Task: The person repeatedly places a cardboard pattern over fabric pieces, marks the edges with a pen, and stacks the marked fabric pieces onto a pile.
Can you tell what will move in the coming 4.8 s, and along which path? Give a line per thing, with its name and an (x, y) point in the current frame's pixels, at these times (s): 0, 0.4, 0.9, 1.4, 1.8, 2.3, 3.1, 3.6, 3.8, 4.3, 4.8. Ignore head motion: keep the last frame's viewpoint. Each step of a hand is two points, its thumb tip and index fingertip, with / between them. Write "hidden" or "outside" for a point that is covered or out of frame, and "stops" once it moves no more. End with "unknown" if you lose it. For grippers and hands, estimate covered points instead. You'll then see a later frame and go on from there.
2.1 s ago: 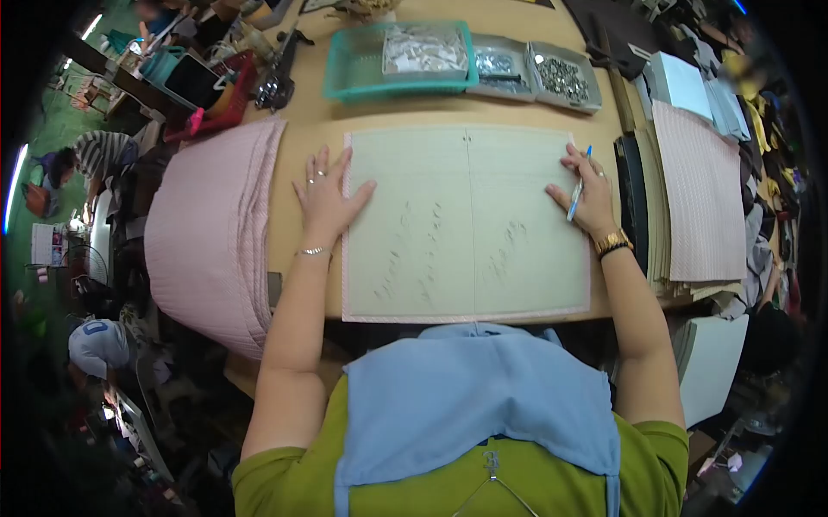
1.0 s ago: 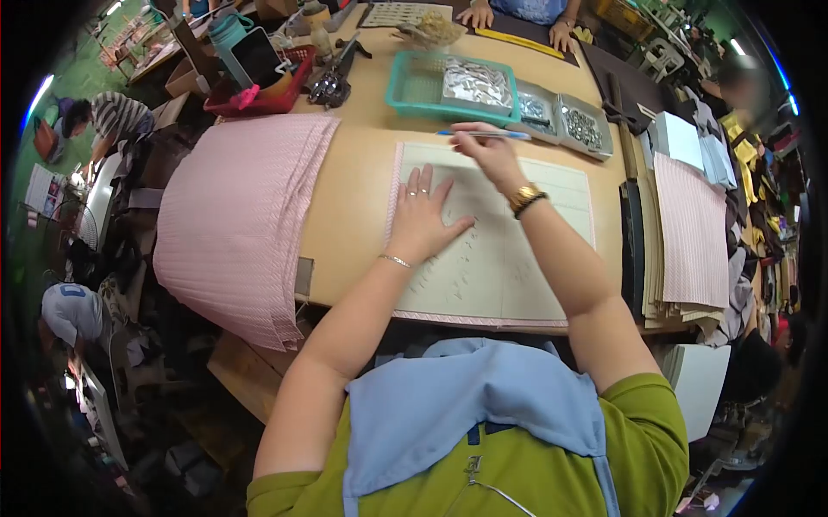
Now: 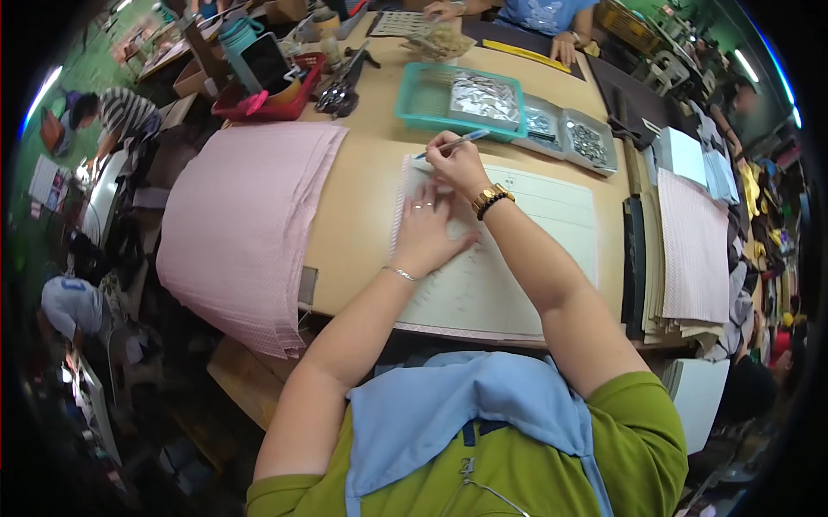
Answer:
blue ballpoint pen: (453, 143) (623, 192) (619, 194) (617, 194) (624, 188) (539, 168) (543, 167) (541, 167) (539, 213) (447, 325) (502, 312)
left hand: (472, 237)/(446, 190) (523, 230)/(514, 185) (580, 257)/(583, 207) (577, 255)/(582, 206) (543, 235)/(539, 184) (475, 251)/(464, 198) (475, 251)/(463, 197) (471, 261)/(460, 200) stops
right hand: (428, 151)/(429, 150) (604, 181)/(601, 181) (602, 189)/(601, 191) (601, 190)/(600, 192) (605, 175)/(602, 173) (521, 176)/(522, 176) (524, 174)/(525, 178) (524, 171)/(525, 175) (507, 223)/(506, 222) (422, 334)/(421, 327) (478, 323)/(475, 320)

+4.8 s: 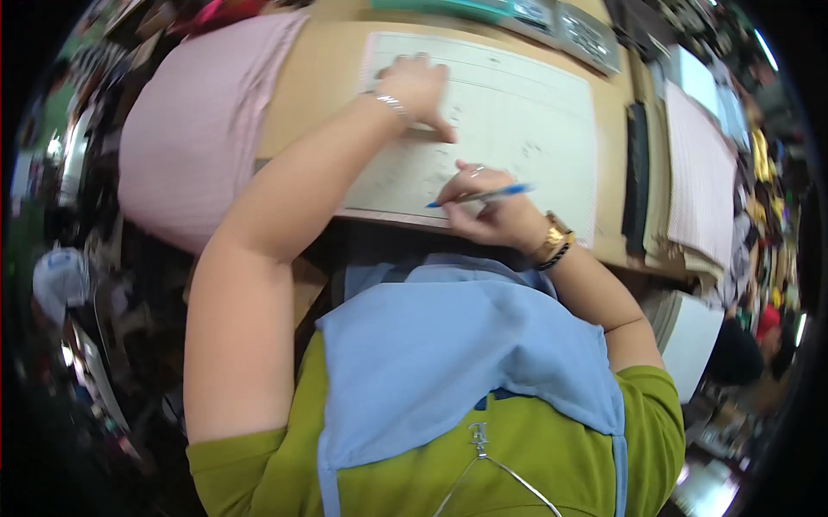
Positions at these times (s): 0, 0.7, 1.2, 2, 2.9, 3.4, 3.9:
pale cardboard pattern: (481, 132) (481, 132) (481, 132) (463, 113) (338, 55) (392, 60) (502, 103)
blue ballpoint pen: (481, 195) (616, 247) (633, 236) (600, 196) (801, 227) (715, 194) (673, 211)
pink patterned fabric piece: (481, 134) (481, 134) (481, 134) (584, 153) (731, 174) (701, 169) (717, 173)
left hand: (445, 142)/(434, 76) (441, 137)/(442, 66) (443, 140)/(436, 73) (315, 88)/(325, 78) (184, 125)/(216, 100) (226, 106)/(251, 85) (283, 65)/(282, 55)
right hand: (452, 208)/(447, 204) (592, 242)/(594, 240) (613, 228)/(608, 218) (586, 183)/(600, 179) unknown

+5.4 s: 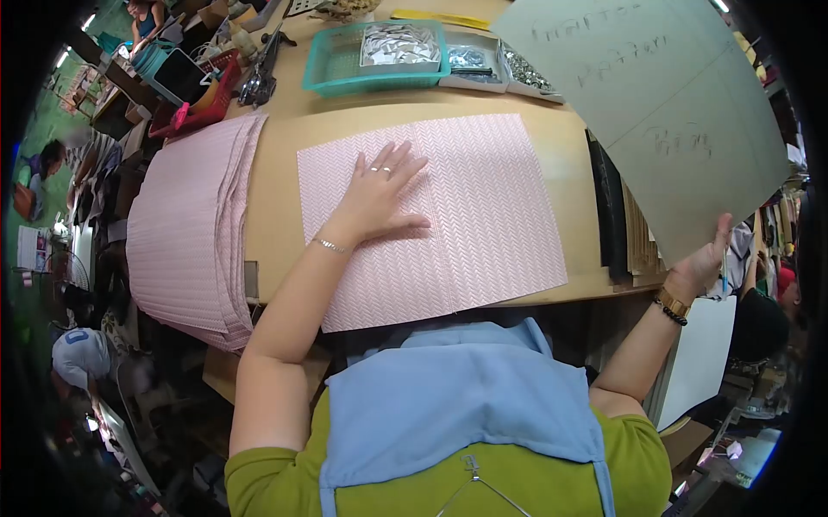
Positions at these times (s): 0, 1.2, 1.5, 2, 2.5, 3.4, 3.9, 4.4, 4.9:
pale cardboard pattern: (653, 97) (658, 123) (663, 123) (661, 105) (617, 114) (436, 207) stops
blue ballpoint pen: hidden (721, 276) (720, 277) (727, 274) (718, 255) (552, 186) (549, 180) stops
pink patterned fabric piece: (433, 220) (366, 229) (413, 216) (441, 219) (438, 213) stops
left hand: (426, 226)/(424, 163) (365, 270)/(353, 200) (434, 232)/(418, 163) (407, 252)/(384, 189) (414, 234)/(389, 176) (336, 196)/(314, 162) (341, 199)/(315, 160) stops
right hand: (727, 217)/(721, 198) (726, 220)/(722, 202) (727, 222)/(723, 202) (734, 217)/(729, 200) (712, 199)/(703, 180) (523, 194)/(537, 158) (525, 185)/(535, 161) stops

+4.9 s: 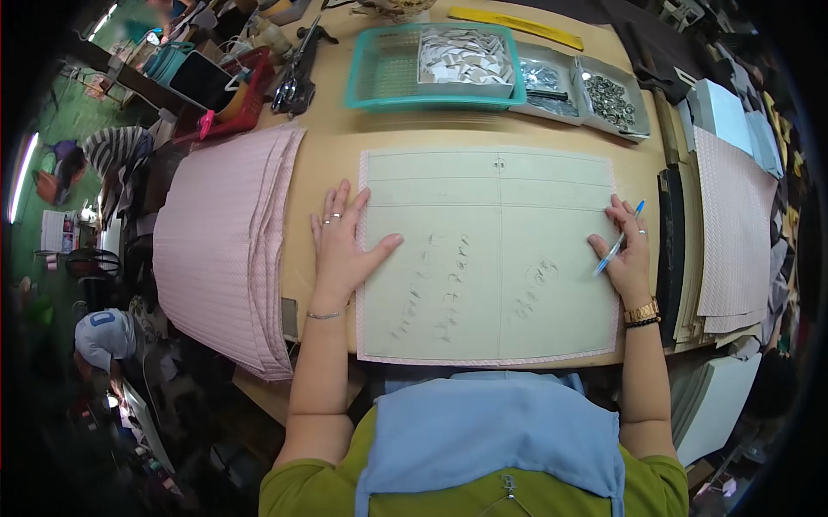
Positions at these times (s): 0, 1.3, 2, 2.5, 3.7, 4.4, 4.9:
blue ballpoint pen: (620, 238) (617, 239) (616, 236) (617, 234) (617, 235) (570, 174) (395, 126)
left hand: (397, 241)/(364, 193) (392, 239)/(365, 190) (395, 232)/(362, 187) (400, 233)/(364, 186) (404, 232)/(386, 187) (468, 262)/(439, 204) (464, 260)/(430, 201)
right hand: (593, 241)/(609, 212) (590, 244)/(607, 217) (590, 237)/(606, 212) (589, 235)/(606, 211) (589, 236)/(605, 211) (541, 162)/(527, 145) (369, 148)/(378, 143)

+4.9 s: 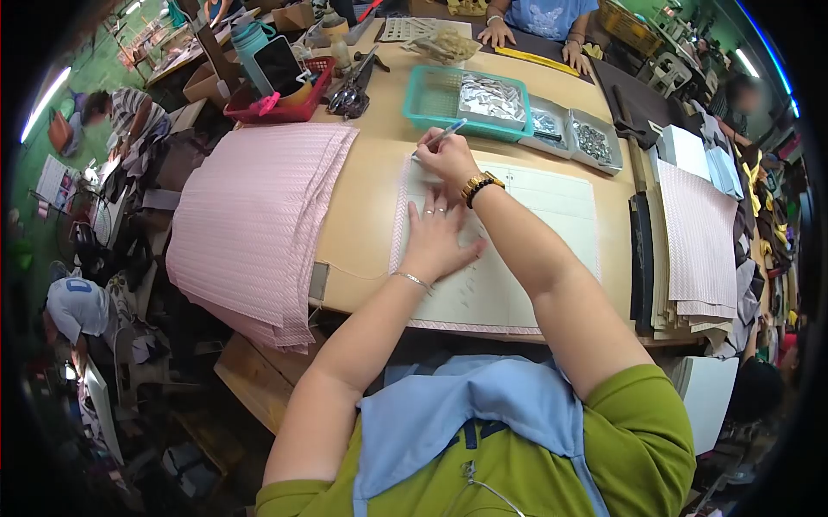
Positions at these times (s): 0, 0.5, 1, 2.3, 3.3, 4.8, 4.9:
blue ballpoint pen: (440, 137) (436, 141) (551, 159) (619, 189) (536, 159) (536, 156) (530, 161)
left hand: (482, 243)/(458, 196) (483, 243)/(458, 198) (480, 245)/(464, 199) (582, 248)/(582, 196) (489, 242)/(477, 190) stops
right hand: (419, 149)/(423, 148) (416, 153)/(420, 152) (525, 156)/(523, 155) (602, 187)/(600, 189) (518, 171)/(518, 171) (520, 168)/(521, 171) (520, 164)/(521, 168)

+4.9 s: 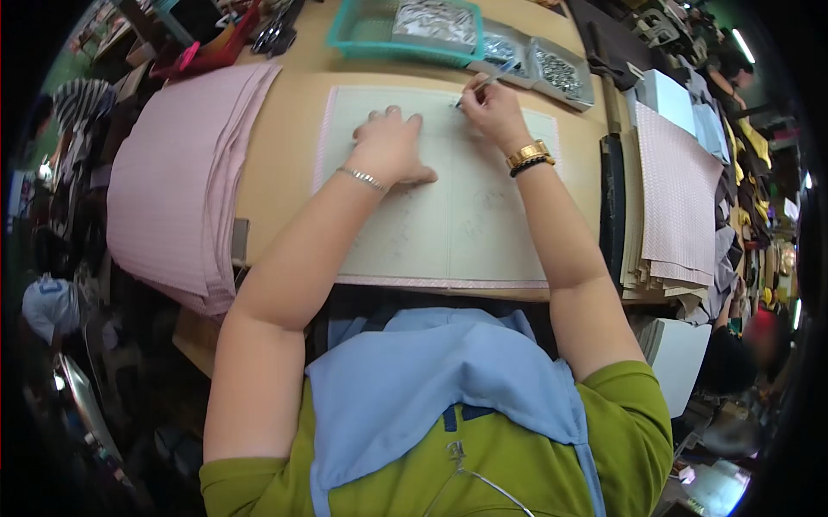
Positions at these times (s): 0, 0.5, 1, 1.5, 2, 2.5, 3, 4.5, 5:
pale cardboard pattern: (448, 187) (448, 187) (448, 187) (448, 187) (448, 187) (448, 187) (442, 187) (316, 127) (357, 124)
blue ballpoint pen: (479, 88) (406, 243) (384, 282) (454, 265) (565, 288) (579, 286) (559, 241) (778, 237) (696, 230)
pink patterned fabric piece: (448, 190) (448, 190) (448, 190) (448, 190) (448, 190) (448, 190) (448, 190) (716, 225) (685, 203)
left hand: (426, 178)/(410, 124) (414, 200)/(410, 122) (416, 201)/(411, 120) (415, 199)/(410, 122) (409, 198)/(416, 115) (408, 199)/(415, 114) (360, 193)/(330, 149) (179, 202)/(202, 172) (201, 198)/(221, 159)
right hand: (466, 91)/(467, 96) (372, 265)/(369, 260) (354, 290)/(351, 282) (428, 272)/(422, 270) (541, 288)/(543, 287) (553, 289)/(556, 286) (545, 237)/(554, 222) (796, 226)/(794, 230) (690, 212)/(701, 230)

